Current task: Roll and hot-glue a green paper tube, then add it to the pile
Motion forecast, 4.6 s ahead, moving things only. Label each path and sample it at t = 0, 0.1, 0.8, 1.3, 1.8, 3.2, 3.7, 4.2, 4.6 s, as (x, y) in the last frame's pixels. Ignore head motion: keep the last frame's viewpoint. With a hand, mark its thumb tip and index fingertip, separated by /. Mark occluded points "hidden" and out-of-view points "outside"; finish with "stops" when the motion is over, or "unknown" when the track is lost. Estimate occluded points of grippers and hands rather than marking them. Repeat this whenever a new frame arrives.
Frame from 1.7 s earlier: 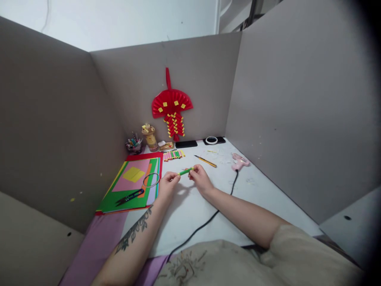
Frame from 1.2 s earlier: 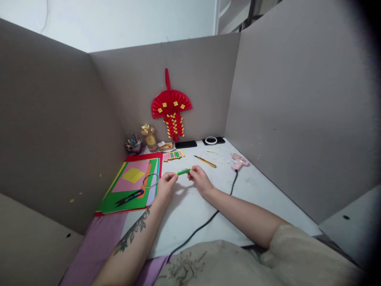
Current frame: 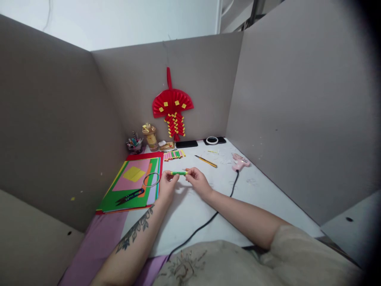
left hand: (177, 175)/(173, 175) (177, 175)/(173, 175) (176, 174)/(175, 176) (177, 174)/(176, 176) (176, 174)/(175, 175) (178, 174)/(177, 171) (177, 174)/(178, 170) (177, 174)/(176, 171) (181, 177)/(178, 173)

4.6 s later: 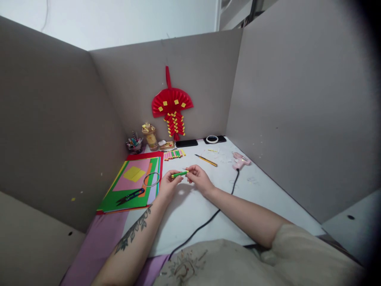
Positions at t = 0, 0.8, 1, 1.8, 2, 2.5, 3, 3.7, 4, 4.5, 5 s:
pink hot glue gun: (241, 160) (241, 160) (241, 160) (241, 160) (241, 160) (241, 160) (237, 157) (232, 150) (218, 152) (190, 177) (188, 176)
left hand: (181, 177)/(178, 173) (183, 178)/(180, 174) (183, 178)/(180, 174) (177, 174)/(174, 173) stops
right hand: (187, 174)/(189, 171) (187, 174)/(190, 173) (188, 174)/(190, 174) (190, 170)/(193, 170) (190, 171)/(192, 171) (190, 174)/(192, 170) (230, 156)/(236, 157) (230, 150)/(232, 151) (215, 158)/(212, 160) (189, 186)/(187, 183) (189, 186)/(187, 184)

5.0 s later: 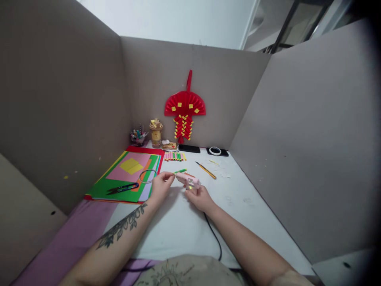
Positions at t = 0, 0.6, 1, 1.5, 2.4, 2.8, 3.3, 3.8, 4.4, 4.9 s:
right hand: (186, 192)/(184, 189) (186, 191)/(185, 189) (186, 192)/(184, 189) (187, 191)/(185, 189) (187, 191)/(184, 187) (187, 191)/(184, 187) (187, 190)/(184, 184) (187, 190)/(184, 185) (188, 189)/(185, 182) (188, 188)/(185, 182)

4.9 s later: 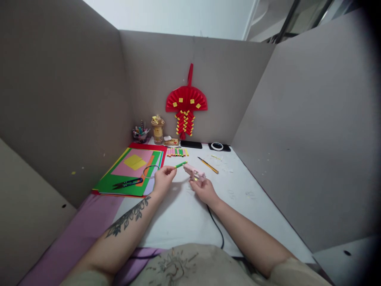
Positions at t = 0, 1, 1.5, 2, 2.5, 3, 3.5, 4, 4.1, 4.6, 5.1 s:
right hand: (191, 182)/(188, 176) (191, 182)/(187, 178) (191, 182)/(187, 177) (190, 184)/(186, 178) (189, 184)/(186, 178) (188, 186)/(185, 181) (188, 185)/(184, 177) (189, 184)/(186, 180) (190, 183)/(187, 179) (194, 179)/(192, 178) (195, 177)/(195, 182)

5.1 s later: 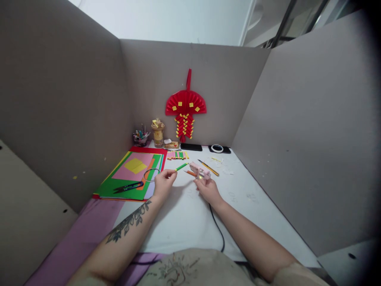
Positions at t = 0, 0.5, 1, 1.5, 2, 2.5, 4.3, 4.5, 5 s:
green paper tube with yellow ends: (182, 167) (182, 167) (181, 168) (182, 168) (182, 168) (180, 168) (187, 171) (189, 173) (190, 173)
pink hot glue gun: (201, 173) (199, 173) (195, 177) (194, 178) (193, 178) (196, 176) hidden (244, 173) (244, 173)
left hand: (176, 173)/(176, 172) (176, 173)/(176, 173) (176, 173)/(176, 173) (176, 174)/(176, 173) (176, 174)/(177, 173) (175, 174)/(176, 173) (181, 175)/(179, 175) (182, 177)/(180, 177) (184, 178)/(181, 177)
right hand: (196, 180)/(196, 185) (195, 181)/(194, 184) (192, 185)/(190, 183) (190, 187)/(188, 185) (190, 187)/(187, 185) (193, 183)/(191, 181) unknown

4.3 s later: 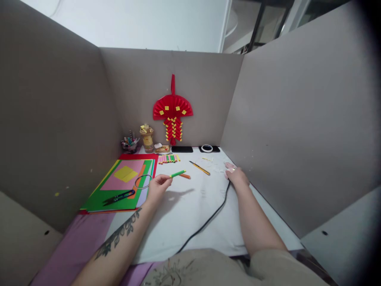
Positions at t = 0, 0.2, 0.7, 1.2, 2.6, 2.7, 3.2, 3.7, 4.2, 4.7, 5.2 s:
green paper tube with yellow ends: (177, 174) (180, 176) (180, 176) (181, 179) (182, 180) (181, 182) (179, 192) (178, 193) (182, 159) (179, 160) (179, 161)
left hand: (172, 179)/(170, 179) (173, 181)/(171, 181) (175, 182)/(172, 181) (176, 184)/(174, 183) (177, 181)/(174, 181) (176, 181)/(173, 180) (175, 179)/(173, 178) (176, 176)/(174, 179) (175, 179)/(176, 185) stops

